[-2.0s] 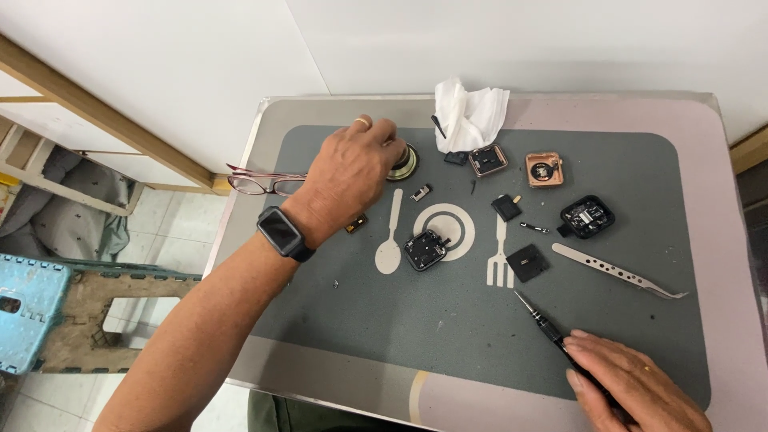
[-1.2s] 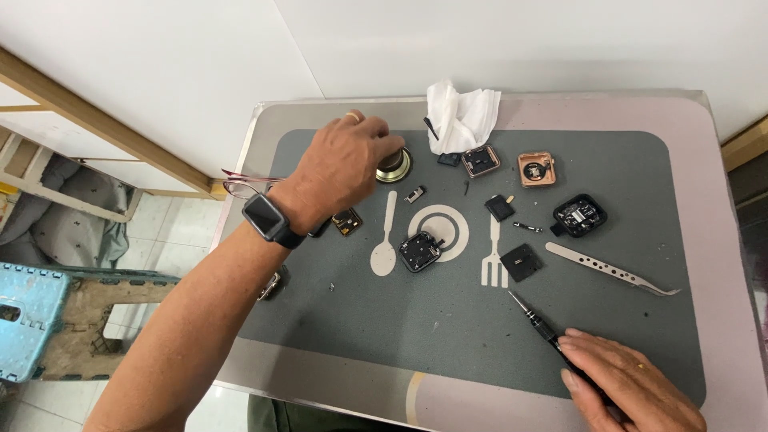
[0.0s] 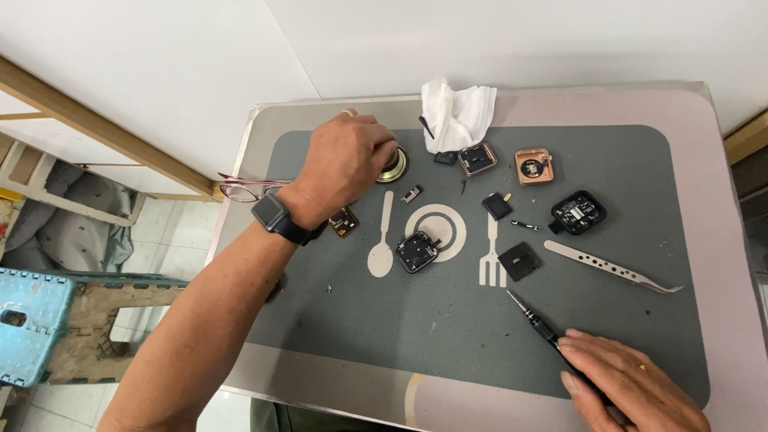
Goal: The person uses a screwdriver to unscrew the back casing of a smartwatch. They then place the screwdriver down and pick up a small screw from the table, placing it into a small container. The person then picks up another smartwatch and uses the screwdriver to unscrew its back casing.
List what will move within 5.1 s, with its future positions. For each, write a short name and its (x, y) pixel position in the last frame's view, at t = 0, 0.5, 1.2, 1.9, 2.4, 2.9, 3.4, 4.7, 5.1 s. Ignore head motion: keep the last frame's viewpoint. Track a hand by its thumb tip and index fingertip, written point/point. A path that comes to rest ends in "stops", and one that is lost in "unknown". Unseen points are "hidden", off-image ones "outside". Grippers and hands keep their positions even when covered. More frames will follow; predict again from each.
left hand: (390, 141)/(383, 157) (400, 137)/(372, 155) (385, 137)/(398, 149) (404, 154)/(391, 168) (408, 152)/(397, 165) (401, 140)/(392, 147) (392, 131)/(369, 142) (378, 205)/(353, 222) (420, 190)/(429, 173)
right hand: (566, 373)/(559, 342) (566, 371)/(563, 344) (564, 374)/(563, 345) (565, 372)/(564, 348) (567, 375)/(564, 349) (566, 376)/(562, 348) (566, 373)/(562, 352) (560, 355)/(566, 343) (559, 355)/(565, 340)

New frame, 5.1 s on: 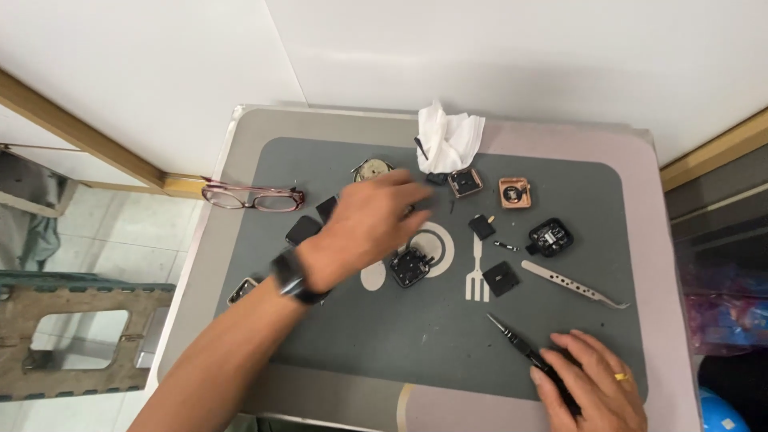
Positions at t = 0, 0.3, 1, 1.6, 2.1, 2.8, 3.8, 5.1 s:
black precision screwdriver: (535, 362) (542, 378) (586, 389) (595, 398) (632, 338) (426, 331) (423, 340) (419, 330)
rose-gold watch case with round black sensor: (515, 193) (515, 193) (514, 195) (482, 209) (375, 342) stops
left hand: (424, 211)/(431, 195) (452, 199)/(438, 200) (513, 217)/(528, 172) (472, 226)/(504, 175) (360, 367)/(364, 309) (361, 364)/(338, 313) stops
right hand: (539, 364)/(543, 350) (543, 378)/(542, 369) (579, 396)/(585, 392) (584, 402)/(590, 387) (648, 343)/(633, 338) (409, 316)/(426, 297) (403, 324)/(420, 315) (401, 318)/(413, 302)

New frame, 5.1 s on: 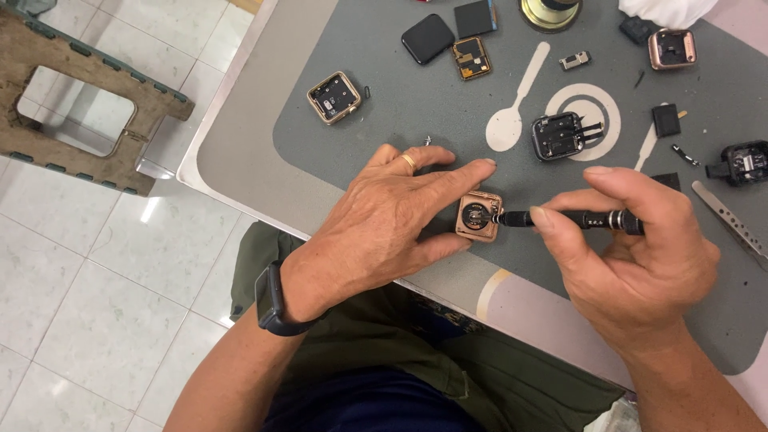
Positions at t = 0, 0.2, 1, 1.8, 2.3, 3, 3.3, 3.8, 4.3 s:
black precision screwdriver: (566, 220) (573, 219) (576, 217) (576, 214) (575, 213) (592, 196) (590, 192) stops
left hand: (475, 237)/(487, 166) (473, 237)/(486, 167) (473, 236)/(488, 168) (471, 240)/(488, 168) (472, 242)/(488, 168) (478, 239)/(488, 198) (480, 237)/(490, 206) (488, 235)/(496, 207) (493, 238)/(493, 207)
right hand: (551, 197)/(603, 177) (561, 192)/(615, 171) (560, 192)/(618, 169) (566, 189)/(623, 166) (563, 188)/(619, 168) (602, 168)/(647, 131) (603, 163)/(646, 123) (602, 152)/(632, 128) (603, 161)/(638, 118)

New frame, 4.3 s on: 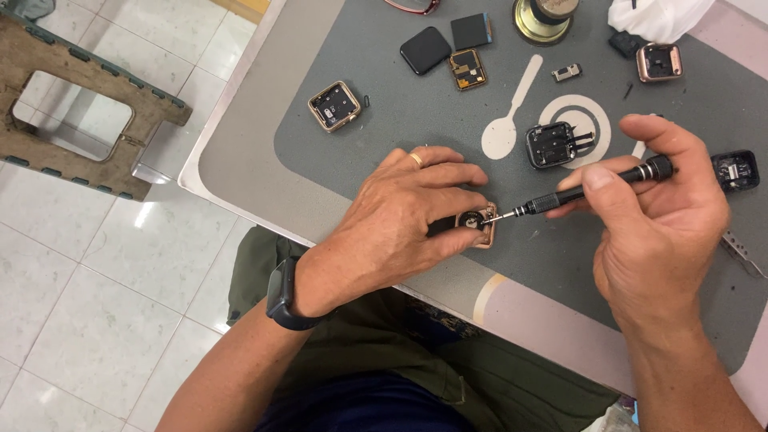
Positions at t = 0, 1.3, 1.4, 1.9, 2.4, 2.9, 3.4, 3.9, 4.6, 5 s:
black precision screwdriver: (578, 193) (576, 192) (576, 193) (581, 195) (581, 199) (603, 200) (603, 202) (575, 214) (567, 229) (561, 230)
left hand: (488, 241)/(488, 212) (487, 239)/(486, 210) (488, 236)/(486, 208) (481, 245)/(486, 205) (484, 225)/(488, 210) (487, 213)/(487, 209) (483, 214)/(484, 217) (474, 213)/(483, 213) (470, 214)/(482, 209) (463, 252)/(484, 187)
right hand: (592, 168)/(625, 127) (602, 185)/(627, 122) (599, 183)/(626, 121) (594, 178)/(631, 131) (594, 180)/(635, 131) (624, 180)/(671, 134) (621, 180)/(670, 137) (587, 193)/(628, 160) (577, 210)/(613, 186) (568, 213)/(602, 192)

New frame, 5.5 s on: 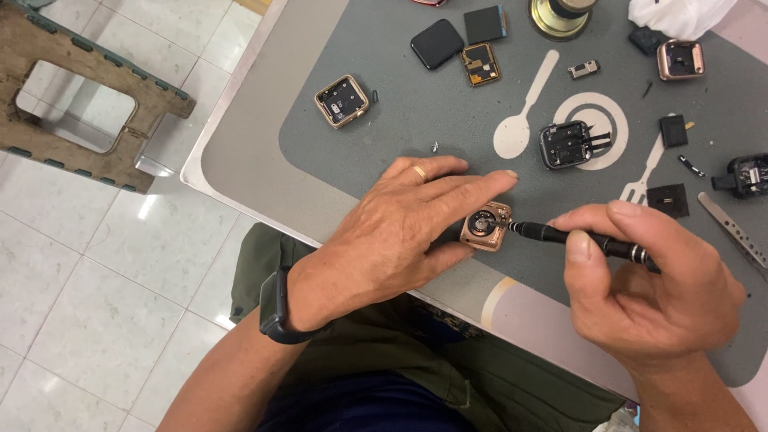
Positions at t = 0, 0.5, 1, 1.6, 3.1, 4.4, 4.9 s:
black precision screwdriver: (575, 239) (571, 240) (570, 237) (620, 209) (629, 213) (744, 185) (729, 195)
left hand: (472, 246)/(505, 180) (468, 247)/(507, 180) (474, 247)/(504, 180) (475, 256)/(503, 179) (513, 233)/(514, 208) (566, 17)/(514, 50) outside
right hand: (586, 222)/(621, 210) (575, 227)/(608, 214) (574, 222)/(610, 202) (651, 188)/(707, 141) (649, 181)/(722, 145) outside (755, 156)/outside

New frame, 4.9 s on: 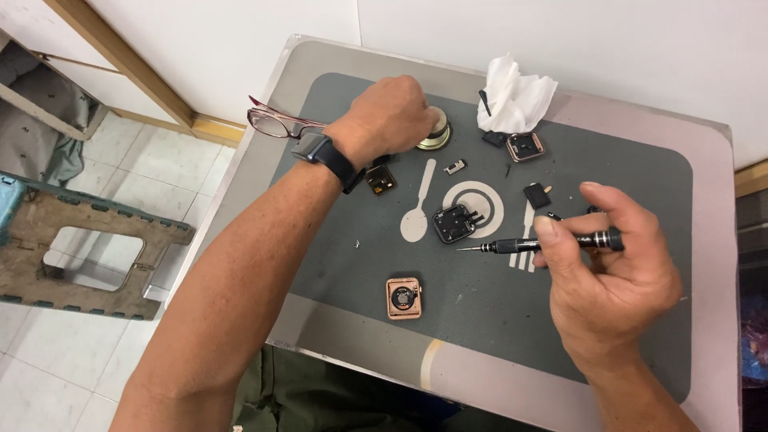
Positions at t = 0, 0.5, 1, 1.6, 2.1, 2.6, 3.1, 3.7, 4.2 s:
black precision screwdriver: (542, 245) (536, 246) (497, 270) (521, 327) (545, 279) (555, 324) (585, 364) (577, 358) (521, 343)
rose-gold watch case with round black sensor: (403, 298) (403, 298) (403, 298) (403, 298) (403, 298) (403, 298) (414, 300) (427, 310) (429, 312)
left hand: (423, 115)/(403, 121) (392, 82)/(356, 98) (377, 152)/(347, 155) (365, 197)/(344, 209) (390, 219)/(374, 223) (386, 325)/(381, 271) (412, 317)/(408, 269) (423, 327)/(425, 286) (423, 325)/(426, 284)
right hand: (547, 216)/(589, 190) (542, 217)/(582, 189) (494, 246)/(526, 220) (547, 329)/(553, 286) (536, 264)/(545, 215) (574, 322)/(607, 276) (611, 342)/(638, 300) (608, 347)/(611, 329) (557, 343)/(567, 336)

